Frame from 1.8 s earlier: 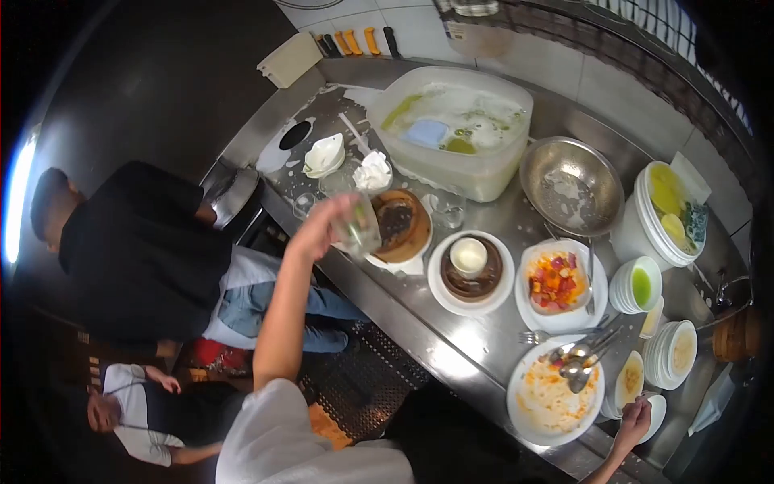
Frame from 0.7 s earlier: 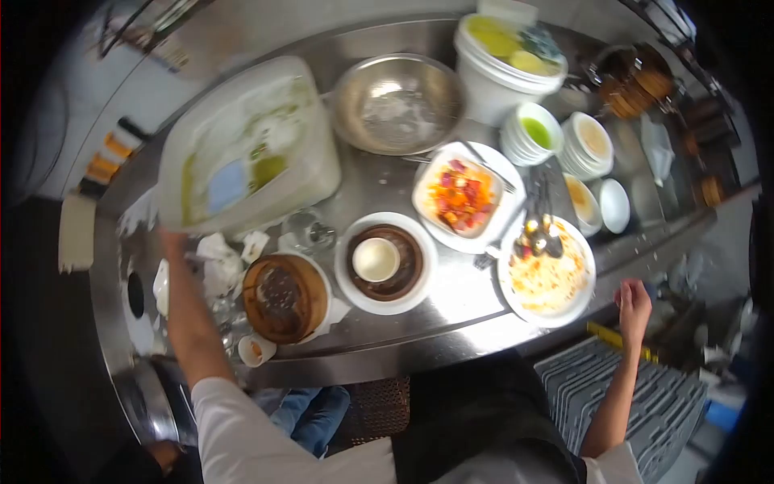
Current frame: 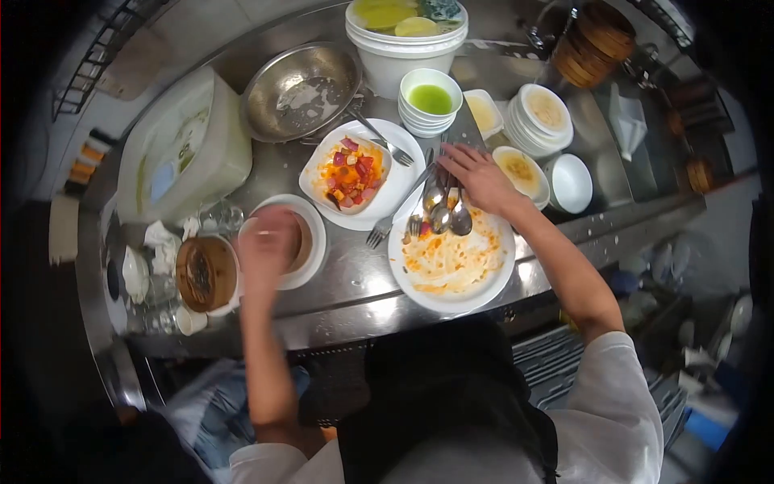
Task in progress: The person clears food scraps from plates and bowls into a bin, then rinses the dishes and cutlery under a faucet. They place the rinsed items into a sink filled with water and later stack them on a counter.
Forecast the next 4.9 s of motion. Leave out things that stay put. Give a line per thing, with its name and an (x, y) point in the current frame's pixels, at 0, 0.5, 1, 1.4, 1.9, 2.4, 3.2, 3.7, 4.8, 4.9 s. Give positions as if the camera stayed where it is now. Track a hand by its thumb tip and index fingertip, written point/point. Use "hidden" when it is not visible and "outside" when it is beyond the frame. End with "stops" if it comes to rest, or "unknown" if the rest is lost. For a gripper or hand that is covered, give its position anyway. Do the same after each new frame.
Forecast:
square white bowl with orange sauce: (346, 173) (346, 173) (346, 173) (346, 173) (345, 172) (359, 167) (393, 169) (460, 274) (502, 113) (496, 114)
bunch of metal spoons and forks: (441, 203) (436, 204) (434, 216) (415, 236) (424, 227) (423, 207) stops
left hand: (280, 226)/(279, 213) (414, 219)/(410, 212) (394, 254)/(379, 245) (404, 251)/(404, 239) (345, 202)/(343, 219) (347, 202)/(343, 207) (419, 200)/(405, 189) (520, 322)/(512, 312) (475, 222)/(468, 209) (502, 197)/(498, 181)
right hand: (467, 182)/(445, 159) (465, 174)/(448, 166) (480, 190)/(465, 187) (449, 228)/(436, 225) (455, 223)/(448, 217) (407, 165)/(400, 169) (436, 154)/(426, 173) (495, 259)/(489, 272) (521, 109)/(514, 118) (513, 111)/(508, 118)

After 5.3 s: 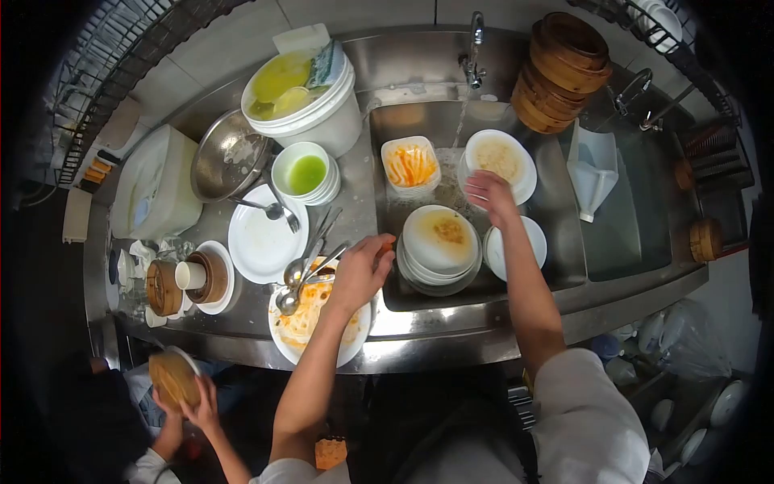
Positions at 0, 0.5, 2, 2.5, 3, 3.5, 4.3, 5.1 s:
bunch of metal spoons and forks: (307, 269) (307, 269) (310, 274) (301, 280) (358, 233) (365, 212) (484, 157) (460, 195)
metal spoon and fork pair: (277, 212) (277, 212) (277, 212) (277, 212) (279, 214) (259, 224) (415, 170) (443, 162)
left hand: (389, 256)/(391, 240) (506, 223)/(504, 218) (300, 304)/(292, 285) (278, 288)/(288, 270) (266, 213)/(273, 203) (262, 238)/(257, 230) (428, 185)/(427, 188) (456, 176)/(439, 168)
right hand: (481, 179)/(475, 172) (599, 205)/(594, 202) (320, 284)/(309, 272) (305, 290)/(311, 273) (337, 266)/(344, 270) (339, 231)/(342, 228) (478, 160)/(477, 164) (453, 188)/(452, 191)

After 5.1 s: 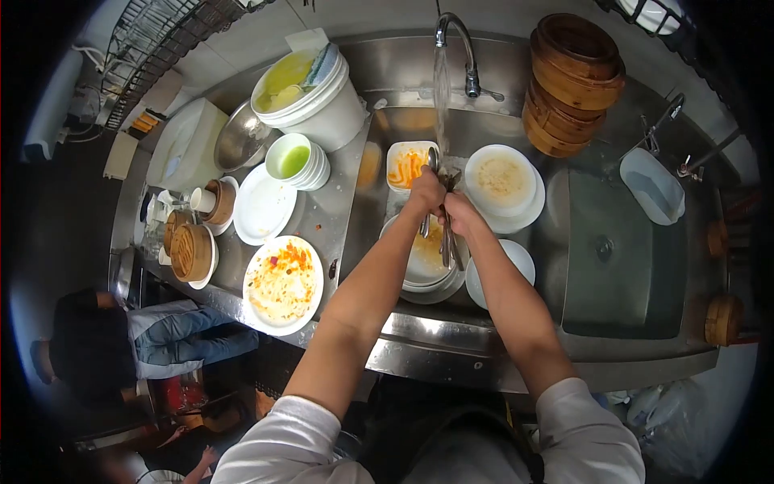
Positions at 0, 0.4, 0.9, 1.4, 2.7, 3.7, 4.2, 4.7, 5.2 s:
bunch of metal spoons and forks: (449, 206) (449, 217) (458, 221) (454, 200) (445, 183) (193, 233) hidden hidden hidden
round white plate smeared with orange sauce: (283, 284) (283, 284) (283, 284) (283, 284) (283, 284) (291, 287) (261, 281) (261, 301) (256, 324)
large round white plate: (266, 203) (266, 203) (266, 203) (266, 203) (266, 203) (266, 203) (266, 203) (266, 203) (292, 245)
left hand: (440, 185)/(428, 175) (455, 188)/(448, 187) (441, 170)/(436, 169) (451, 175)/(453, 174) (370, 230)/(376, 217) (249, 283)/(249, 272) (226, 286)/(228, 274) (217, 309)/(218, 297) (219, 349)/(216, 335)
right hand: (436, 197)/(433, 200) (433, 189)/(429, 194) (431, 203)/(429, 206) (446, 189)/(443, 199) (433, 168)/(432, 172) (191, 239)/(198, 238) (164, 152)/(174, 146) (285, 231)/(295, 238) (305, 258)/(319, 250)

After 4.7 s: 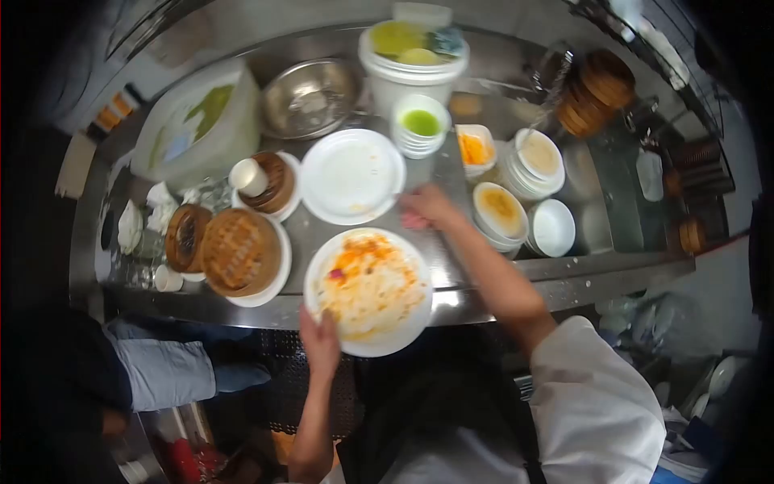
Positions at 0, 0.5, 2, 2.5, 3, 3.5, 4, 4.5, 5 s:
round white plate smeared with orange sauce: (368, 292) (406, 316) (545, 216) (528, 209) (519, 195) hidden hidden hidden hidden
large round white plate: (352, 177) (397, 218) (529, 188) (520, 191) (519, 184) (531, 151) hidden hidden hidden
stack of small white plates: (537, 159) (537, 159) (537, 159) (536, 156) (556, 155) (570, 170) (538, 152) stops
large light bamboo steamer: (241, 252) (241, 252) (241, 252) (241, 252) (241, 252) (241, 252) (241, 252) (245, 246) (349, 229)
round white plate: (261, 287) (261, 287) (261, 287) (261, 287) (261, 287) (261, 287) (261, 287) (261, 287) (383, 234)
left hand: (325, 313)/(318, 297) (370, 361)/(351, 346) (520, 179)/(511, 189) (524, 202)/(513, 209) (520, 190)/(511, 200) (534, 179)/(534, 179) (308, 271)/(304, 268) (217, 271)/(214, 270) (294, 252)/(292, 248)
right hand: (398, 199)/(405, 208) (440, 223)/(440, 217) (570, 187)/(560, 181) (538, 166)/(532, 163) (563, 171)/(559, 165) (582, 178)/(573, 177) (562, 163)/(559, 167) (301, 237)/(297, 225) (398, 228)/(389, 207)

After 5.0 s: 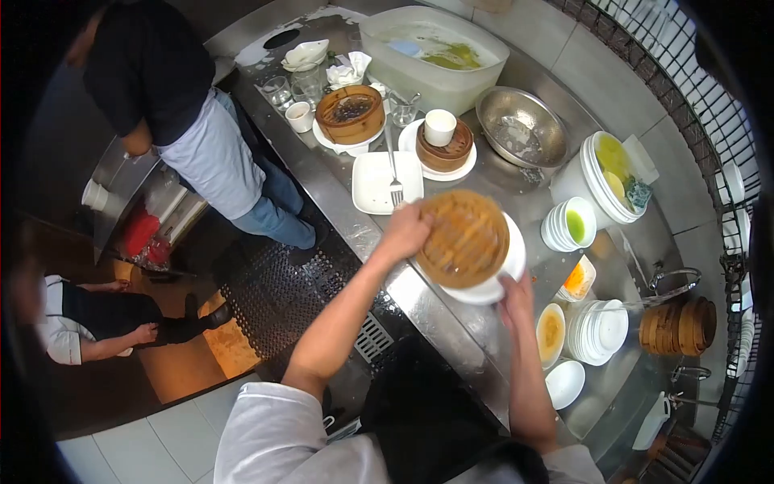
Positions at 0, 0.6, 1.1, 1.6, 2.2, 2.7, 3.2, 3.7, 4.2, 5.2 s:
large light bamboo steamer: (461, 238) (471, 263) stops
round white plate: (490, 269) (538, 317) (531, 317) (531, 319) (507, 213) (453, 153) (439, 147) (448, 145) (475, 184) (611, 339)
white paper cup: (439, 127) (439, 127) (448, 114) (500, 184) stops
small dark bamboo steamer: (444, 145) (444, 145) (444, 145) (444, 145) (435, 134) (377, 163) (369, 175) (383, 212) (384, 170) (527, 283)
round white plate: (447, 173) (447, 173) (447, 173) (447, 173) (447, 173) (447, 173) (432, 154) (448, 152) (472, 193) (605, 339)
left hand: (431, 213)/(428, 208) (424, 154)/(418, 154) (456, 136)/(463, 111) (503, 191)/(511, 169) (426, 156)/(429, 144) (370, 196)/(373, 185) (365, 209)/(367, 196) (375, 254)/(378, 238) (377, 212)/(379, 196) (498, 305)/(509, 295)
right hand: (503, 276)/(509, 257) (557, 341)/(567, 326) (543, 345)/(553, 329) (546, 343)/(552, 333) (528, 230)/(533, 217) (466, 166)/(477, 162) (446, 167)/(446, 171) (460, 150)/(475, 155) (503, 204)/(506, 193) (607, 352)/(607, 354)

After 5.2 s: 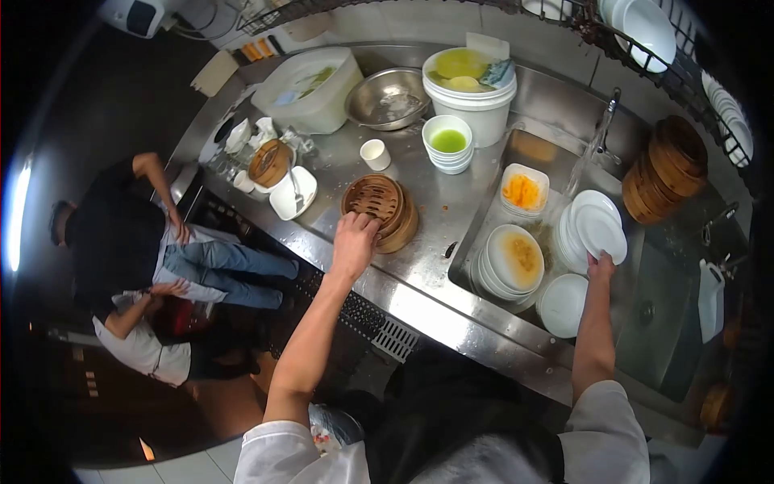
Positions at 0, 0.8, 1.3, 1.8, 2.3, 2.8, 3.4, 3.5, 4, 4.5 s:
large light bamboo steamer: (394, 227) (383, 229) (531, 310) (718, 365) stops
small dark bamboo steamer: (374, 204) (376, 208) (545, 297) (731, 364) stops
square white dish: (293, 194) (293, 194) (293, 194) (293, 194) (317, 200) (398, 219) (524, 190) stops
metal fork: (295, 188) (295, 188) (295, 188) (295, 188) (302, 192) (397, 220) (533, 199) (540, 204) hidden hidden
left hand: (374, 236)/(377, 224) (345, 193)/(350, 190) (508, 284)/(513, 252) (363, 226)/(359, 219) (342, 203)/(340, 202) (386, 223)/(389, 221) (538, 206)/(536, 210) (552, 208)/(551, 213) (351, 95)/(360, 95) (343, 68)/(344, 69)
right hand: (602, 248)/(608, 252) (406, 209)/(419, 209) (591, 315)/(581, 300) (682, 412)/(679, 407) (597, 288)/(597, 284) (424, 226)/(428, 226) (550, 208)/(546, 208) (558, 219)/(553, 216) (603, 309)/(599, 303) (605, 366)/(602, 362)

